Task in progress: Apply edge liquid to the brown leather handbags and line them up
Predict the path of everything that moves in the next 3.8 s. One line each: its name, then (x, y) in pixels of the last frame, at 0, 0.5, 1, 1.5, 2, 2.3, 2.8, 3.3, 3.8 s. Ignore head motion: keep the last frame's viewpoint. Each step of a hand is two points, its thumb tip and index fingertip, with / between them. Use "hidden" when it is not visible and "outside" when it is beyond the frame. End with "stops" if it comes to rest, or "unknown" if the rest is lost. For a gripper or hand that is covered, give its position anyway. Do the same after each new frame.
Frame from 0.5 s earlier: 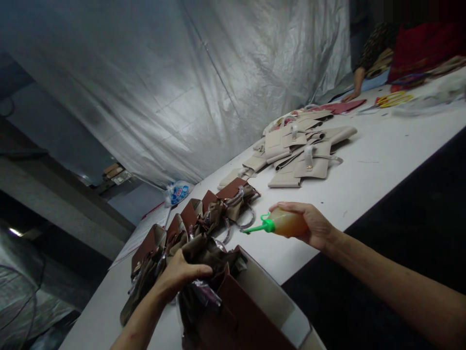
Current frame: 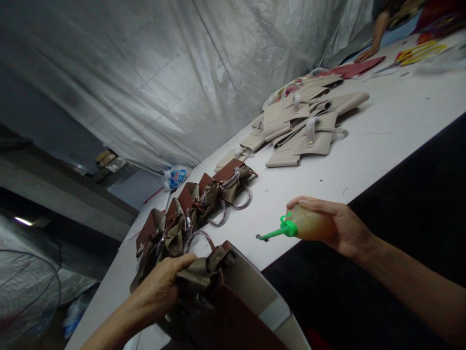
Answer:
squeeze bottle with green nozzle: (309, 224) (313, 229) (317, 234) (336, 223) (310, 200) (303, 192) (294, 194) (285, 187) (278, 181)
brown leather handbag: (233, 306) (235, 300) (200, 291) (232, 269) (240, 259) (247, 255) (246, 251) (254, 247) (251, 241)
left hand: (192, 280)/(201, 285) (199, 254)/(198, 252) (206, 242)/(211, 245) (237, 223)/(238, 219) (238, 216)/(237, 218) (244, 216)/(244, 217) (247, 220)/(245, 221) (246, 208)/(239, 212) (243, 207)/(232, 212)

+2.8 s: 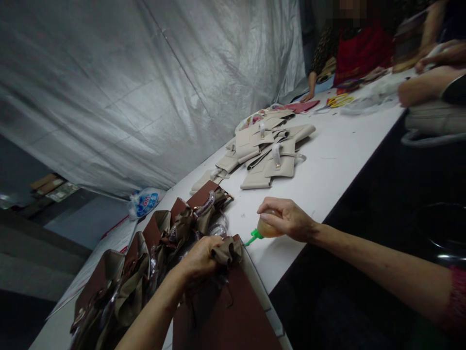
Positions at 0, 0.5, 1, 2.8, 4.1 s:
squeeze bottle with green nozzle: (269, 226) (260, 217) (252, 210) (262, 223) (297, 257)
brown leather handbag: (222, 306) (231, 300) (228, 290) hidden (232, 312)
left hand: (222, 259)/(221, 261) (220, 245)/(214, 250) (217, 244)/(205, 250) unknown
right hand: (263, 216)/(260, 218) (255, 209)/(252, 211) (244, 204)/(245, 208) (251, 217)/(255, 220) (284, 245)/(289, 253)

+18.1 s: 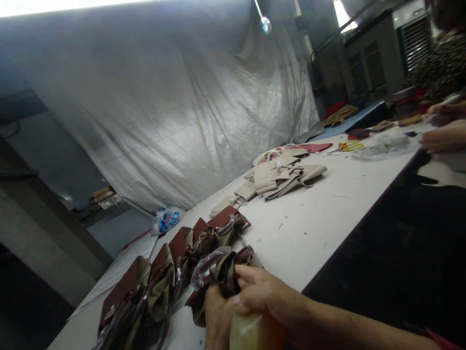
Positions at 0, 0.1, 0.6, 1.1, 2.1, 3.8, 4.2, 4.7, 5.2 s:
squeeze bottle with green nozzle: (255, 331) (256, 325) (307, 272) (304, 271) (273, 294) (335, 259) (323, 262) (315, 242) (301, 243)
brown leather handbag: (222, 282) (215, 278) (197, 298) (195, 298) (211, 302) (227, 287) (242, 313) (250, 300) (253, 306)
left hand: (245, 287)/(241, 283) (238, 282)/(239, 284) (188, 267)/(190, 262) (193, 264)/(196, 258) (219, 255)/(222, 247) (218, 255)/(226, 254) (237, 257)/(245, 260) (254, 250)/(258, 254) (256, 256)/(260, 262)
right hand: (241, 312)/(218, 289) (243, 301)/(219, 280) (285, 247)/(277, 250) (286, 247)/(282, 252) (259, 264)/(237, 258) (319, 235)/(313, 236) (313, 238)/(309, 241) (308, 225)/(310, 231) (295, 230)/(299, 239)

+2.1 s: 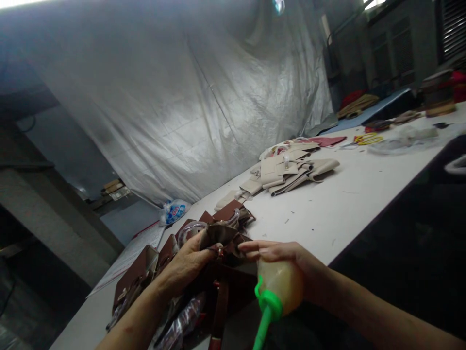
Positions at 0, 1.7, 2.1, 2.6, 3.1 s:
squeeze bottle with green nozzle: (279, 286) (346, 255) (333, 257) (325, 237) (309, 238)
brown leather handbag: (217, 290) (232, 277) (247, 302) (255, 290) (257, 296)
left hand: (225, 245)/(228, 238) (224, 246)/(231, 245) (242, 248)/(250, 252) (259, 243)/(263, 247) (261, 249)/(265, 255)
right hand: (265, 256)/(243, 249) (329, 230)/(322, 231) (322, 233)/(318, 235) (318, 220)/(319, 225) (303, 224)/(307, 234)

